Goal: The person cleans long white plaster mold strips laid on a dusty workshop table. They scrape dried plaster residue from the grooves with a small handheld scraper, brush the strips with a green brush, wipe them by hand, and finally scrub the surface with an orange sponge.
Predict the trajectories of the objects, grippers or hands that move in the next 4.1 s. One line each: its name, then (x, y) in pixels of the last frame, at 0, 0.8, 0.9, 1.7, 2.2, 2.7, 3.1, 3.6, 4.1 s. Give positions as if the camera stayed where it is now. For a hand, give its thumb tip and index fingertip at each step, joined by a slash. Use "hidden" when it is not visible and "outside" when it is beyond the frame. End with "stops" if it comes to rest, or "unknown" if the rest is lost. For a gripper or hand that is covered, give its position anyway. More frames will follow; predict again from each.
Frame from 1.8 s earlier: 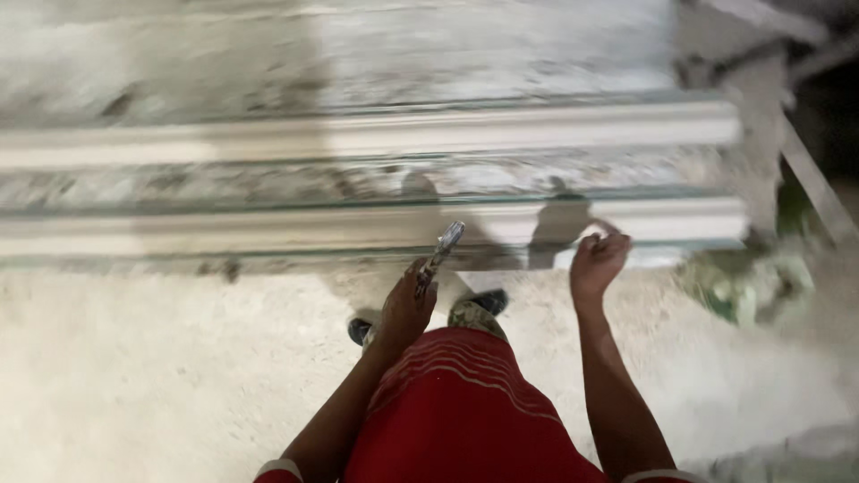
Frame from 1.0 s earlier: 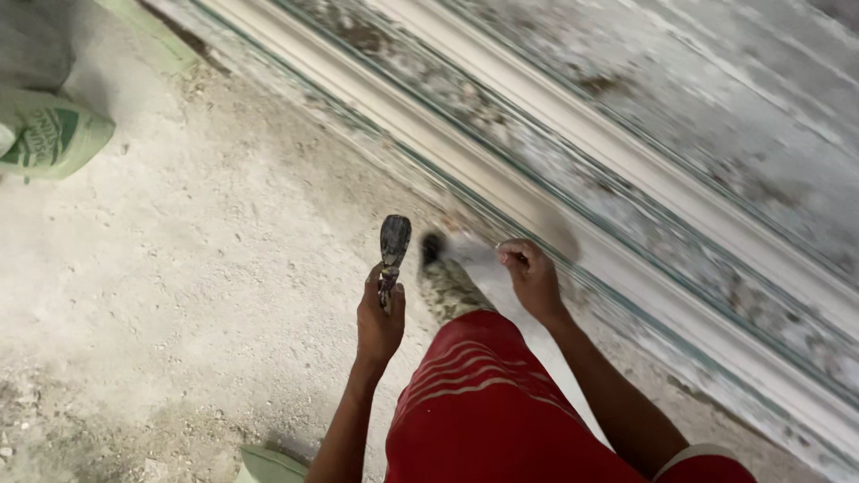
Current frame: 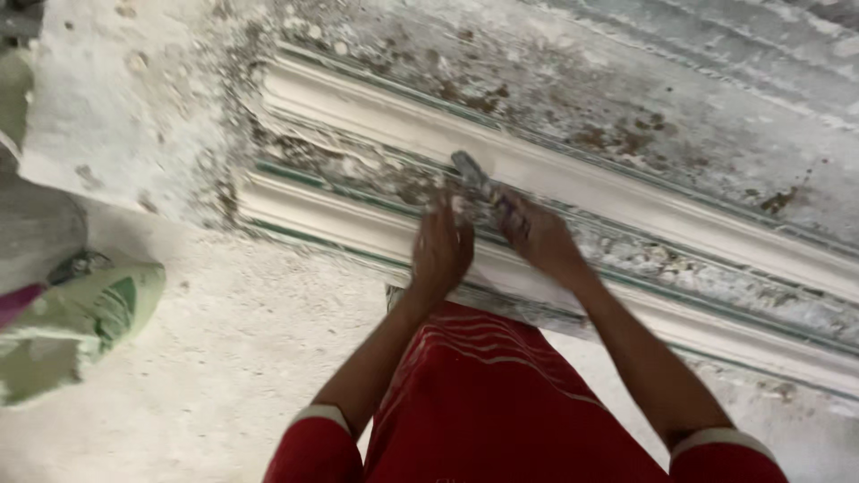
small handheld scraper: (487, 189) (312, 84) (295, 75) (477, 228) (437, 201) (372, 175) (335, 158) (268, 142) (183, 99)
left hand: (466, 217)/(453, 186) (296, 97)/(299, 69) (274, 88)/(278, 59) (363, 201)/(364, 183) (334, 195)/(328, 172) (321, 193)/(314, 172) (303, 186)/(293, 167) (290, 170)/(310, 178) (209, 111)/(221, 115)
right hand: (500, 222)/(502, 184) (331, 107)/(333, 91) (309, 97)/(309, 78) (494, 223)/(490, 235) (437, 201)/(437, 212) (371, 169)/(375, 189) (341, 158)/(350, 178) (304, 149)/(301, 173) (334, 169)/(346, 166)

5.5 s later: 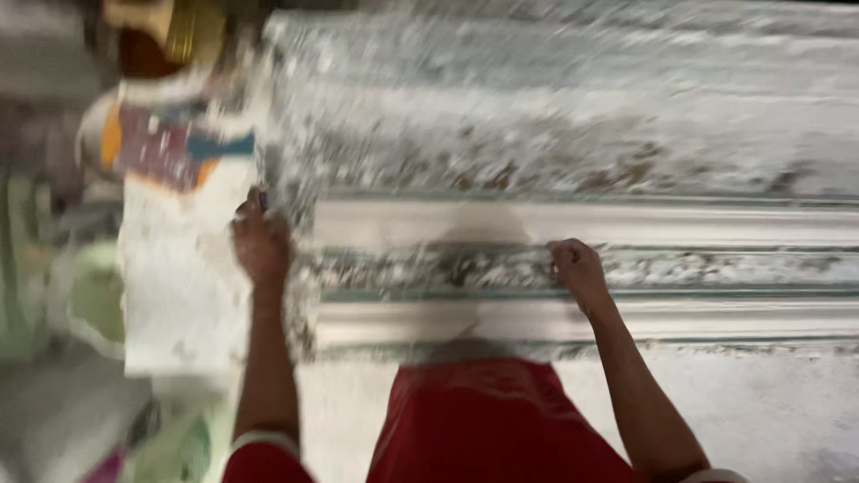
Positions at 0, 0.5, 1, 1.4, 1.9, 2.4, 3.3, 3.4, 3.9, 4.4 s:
small handheld scraper: (260, 201) (239, 131) stops
green scrub brush: hidden hidden outside (283, 107) (359, 81) (474, 89) (321, 264) (276, 248) (328, 241) (385, 233)
left hand: (270, 214)/(254, 184) (407, 2)/outside outside (321, 119)/(309, 121) (379, 108)/(367, 108) (465, 119)/(462, 83) (305, 259)/(291, 251) (298, 249)/(271, 232) (352, 227)/(338, 219) (380, 238)/(366, 222)

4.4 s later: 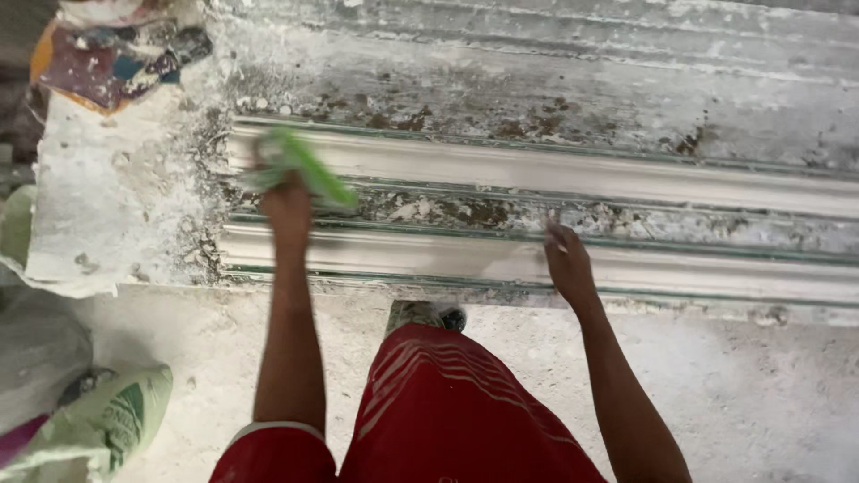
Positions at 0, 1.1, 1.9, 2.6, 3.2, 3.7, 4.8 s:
green scrub brush: (301, 166) (413, 193) (419, 141) (545, 105) (585, 98) (445, 123) (403, 181)
left hand: (293, 168)/(284, 156) (393, 202)/(372, 176) (427, 131)/(392, 99) (543, 114)/(543, 70) (611, 98)/(608, 82) (476, 111)/(458, 111) (417, 184)/(387, 160)
right hand: (547, 238)/(549, 220) (542, 217)/(547, 199) (554, 210)/(560, 194) (578, 199)/(599, 175) (643, 222)/(658, 198) (620, 212)/(635, 183) (659, 216)/(667, 192)

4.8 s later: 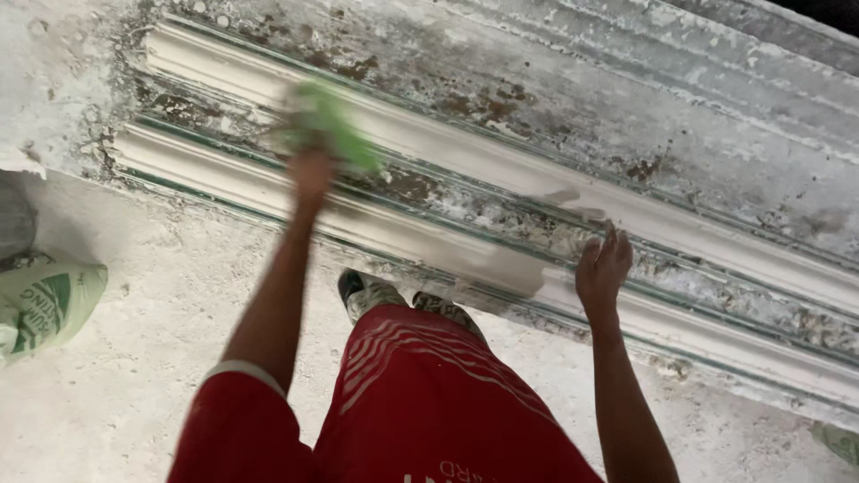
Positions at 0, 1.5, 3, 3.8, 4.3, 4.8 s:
green scrub brush: (329, 127) (355, 276) (517, 337) (346, 188) (421, 177) (580, 236)
left hand: (343, 135)/(316, 100) (359, 288)/(349, 242) (497, 344)/(494, 302) (361, 158)/(318, 123) (419, 190)/(430, 137) (586, 263)/(609, 235)
right hand: (591, 236)/(607, 214) (487, 301)/(482, 301) (583, 328)/(583, 325) (520, 274)/(530, 260) (598, 352)/(605, 349) (647, 355)/(657, 346)

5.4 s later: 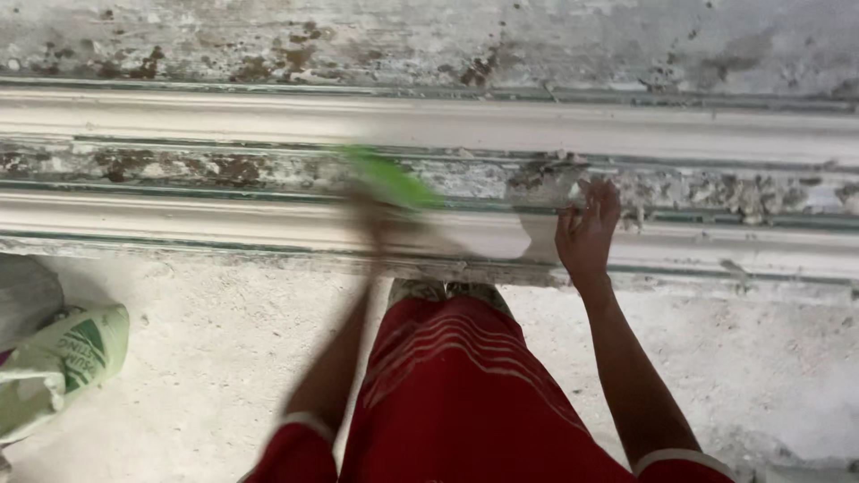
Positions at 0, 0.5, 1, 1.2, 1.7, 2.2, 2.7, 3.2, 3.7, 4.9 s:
green scrub brush: (389, 181) (290, 107) (410, 40) (359, 53) (390, 16) (710, 26) (827, 17) (425, 183) (405, 167) (616, 312)
left hand: (399, 194)/(383, 169) (286, 120)/(266, 102) (419, 40)/(409, 5) (421, 45)/(407, 21) (406, 22)/(396, 21) (678, 55)/(668, 32) outside/(796, 0) (440, 193)/(409, 176) (383, 175)/(364, 142) (580, 298)/(566, 264)
right hand: (573, 202)/(593, 179) (604, 182)/(629, 160) (630, 182)/(648, 161) (620, 205)/(642, 183) (706, 225)/(729, 206) (766, 166)/(803, 141) (754, 164)/(792, 136) (731, 224)/(763, 204) (725, 305)/(745, 295) (684, 283)/(643, 272)

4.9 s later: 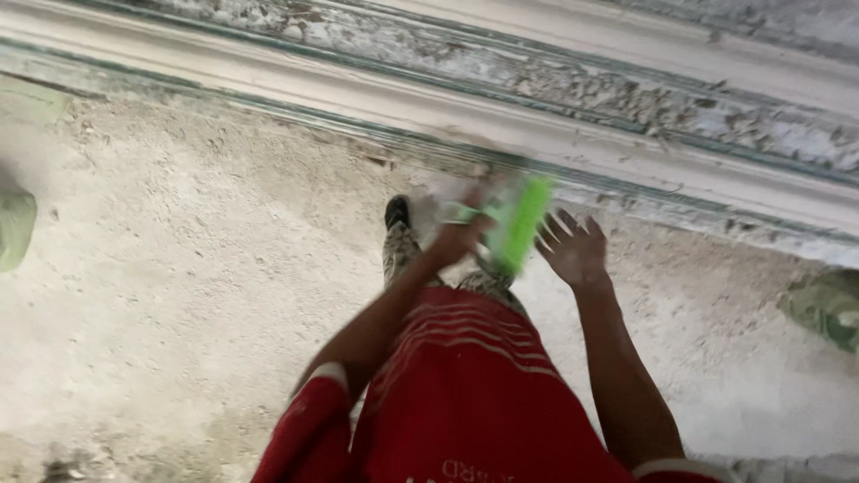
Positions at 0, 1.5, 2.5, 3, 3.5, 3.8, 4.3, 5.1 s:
green scrub brush: (514, 223) (489, 111) (739, 145) (668, 119) (553, 0) (753, 66) (749, 57) outside
left hand: (480, 202)/(475, 170) (463, 120)/(453, 90) (742, 103)/(721, 78) (691, 102)/(655, 91) outside (743, 42)/(729, 24) (733, 73)/(732, 46) outside
right hand: (589, 216)/(557, 208) (679, 239)/(667, 233) (761, 152)/(789, 129) (779, 138)/(819, 112) (793, 116)/(821, 84) (845, 74)/outside (808, 76)/(822, 63) outside

